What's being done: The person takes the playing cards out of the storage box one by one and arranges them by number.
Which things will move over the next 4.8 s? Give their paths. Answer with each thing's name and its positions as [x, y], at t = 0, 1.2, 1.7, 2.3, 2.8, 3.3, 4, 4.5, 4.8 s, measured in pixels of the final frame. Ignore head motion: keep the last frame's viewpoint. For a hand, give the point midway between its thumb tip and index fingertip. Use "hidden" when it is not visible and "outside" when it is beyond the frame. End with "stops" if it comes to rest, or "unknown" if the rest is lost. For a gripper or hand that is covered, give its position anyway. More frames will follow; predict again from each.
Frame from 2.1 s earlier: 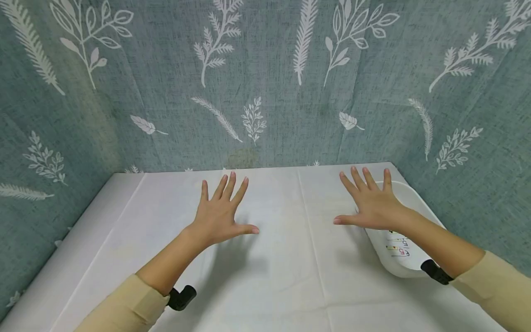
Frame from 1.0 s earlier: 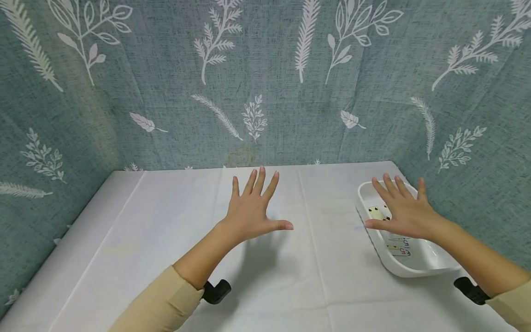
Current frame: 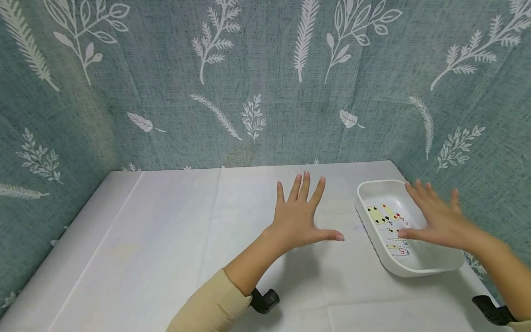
white plastic storage box: [407, 228] [407, 228] [407, 228] [407, 227] [406, 227] [400, 225] [391, 223] [384, 223] [379, 223]
four of spades playing card: [377, 215] [377, 215] [377, 215] [375, 213] [375, 213] [371, 212] [364, 210] [359, 209] [355, 210]
four of diamonds playing card: [389, 212] [389, 212] [389, 212] [389, 210] [389, 211] [384, 210] [377, 209] [372, 208] [368, 207]
left hand: [326, 205] [379, 226] [390, 234] [392, 233] [386, 239] [377, 237] [368, 236] [362, 235] [355, 234]
right hand: [395, 206] [424, 219] [430, 227] [432, 233] [432, 235] [424, 235] [418, 233] [409, 234] [404, 234]

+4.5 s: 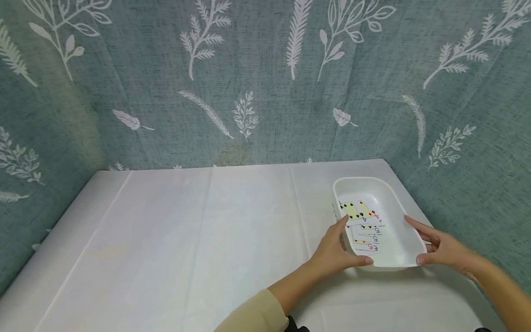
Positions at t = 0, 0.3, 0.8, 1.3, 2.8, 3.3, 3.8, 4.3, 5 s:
white plastic storage box: [377, 223] [372, 224] [364, 222] [356, 223] [326, 223] [317, 224] [307, 224] [299, 224] [283, 226]
four of spades playing card: [352, 210] [348, 211] [340, 210] [333, 211] [307, 211] [299, 211] [290, 212] [282, 212] [269, 213]
four of diamonds playing card: [365, 208] [361, 208] [354, 208] [347, 208] [321, 208] [313, 208] [304, 210] [296, 210] [283, 210]
left hand: [354, 235] [348, 235] [338, 234] [329, 235] [298, 237] [289, 238] [280, 239] [269, 240] [251, 241]
right hand: [401, 234] [396, 234] [386, 232] [379, 233] [348, 234] [340, 234] [330, 233] [320, 234] [305, 237]

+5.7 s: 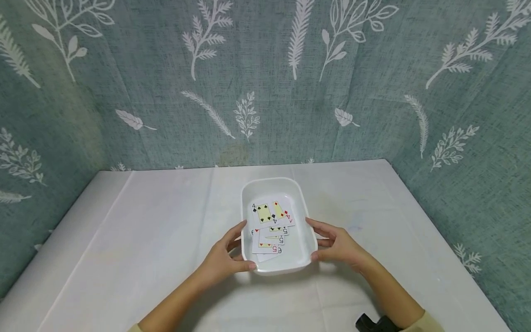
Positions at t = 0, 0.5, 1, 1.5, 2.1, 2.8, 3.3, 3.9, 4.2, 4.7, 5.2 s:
four of spades playing card: [264, 213] [262, 214] [263, 214] [263, 214] [263, 214] [263, 214] [264, 214] [265, 220] [268, 214] [271, 206] [264, 199]
left hand: [245, 242] [241, 239] [237, 228] [237, 209] [254, 203] [260, 203] [258, 212] [260, 216] [266, 208] [266, 197] [258, 190]

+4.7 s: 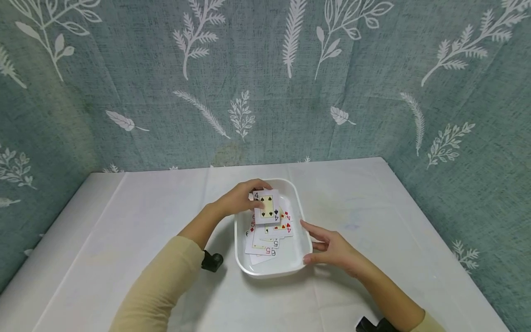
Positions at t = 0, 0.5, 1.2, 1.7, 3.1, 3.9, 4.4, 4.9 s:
four of spades playing card: [266, 207] [259, 200] [223, 193] [215, 200] [220, 207] stops
left hand: [262, 198] [253, 190] [218, 182] [209, 189] [214, 197] [218, 192] [229, 188] [244, 191]

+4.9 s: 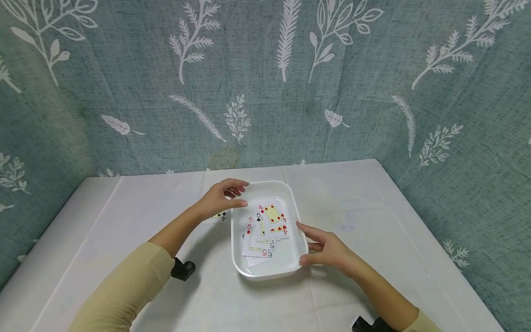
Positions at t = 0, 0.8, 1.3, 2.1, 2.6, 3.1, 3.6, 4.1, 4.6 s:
four of diamonds playing card: [272, 213] [272, 213] [272, 213] [271, 215] [272, 217] [272, 216] [272, 209] [271, 205] [260, 197]
left hand: [240, 193] [265, 198] [265, 204] [261, 212] [261, 213] [262, 210] [263, 201] [262, 195] [251, 186]

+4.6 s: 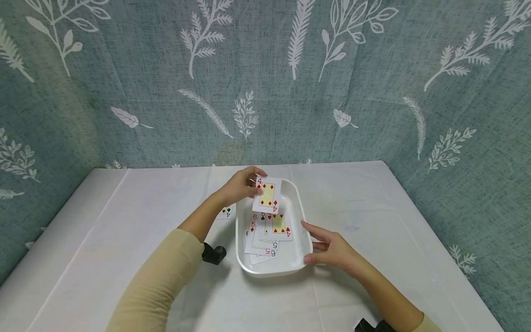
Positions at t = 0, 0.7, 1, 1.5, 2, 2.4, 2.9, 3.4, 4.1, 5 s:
four of diamonds playing card: [267, 195] [241, 188] [227, 188] [211, 193] [194, 201] [193, 203] [193, 205] [194, 206] [197, 212] [197, 212]
left hand: [258, 183] [233, 178] [217, 178] [201, 182] [185, 189] [185, 192] [185, 194] [186, 197] [187, 194] [224, 181]

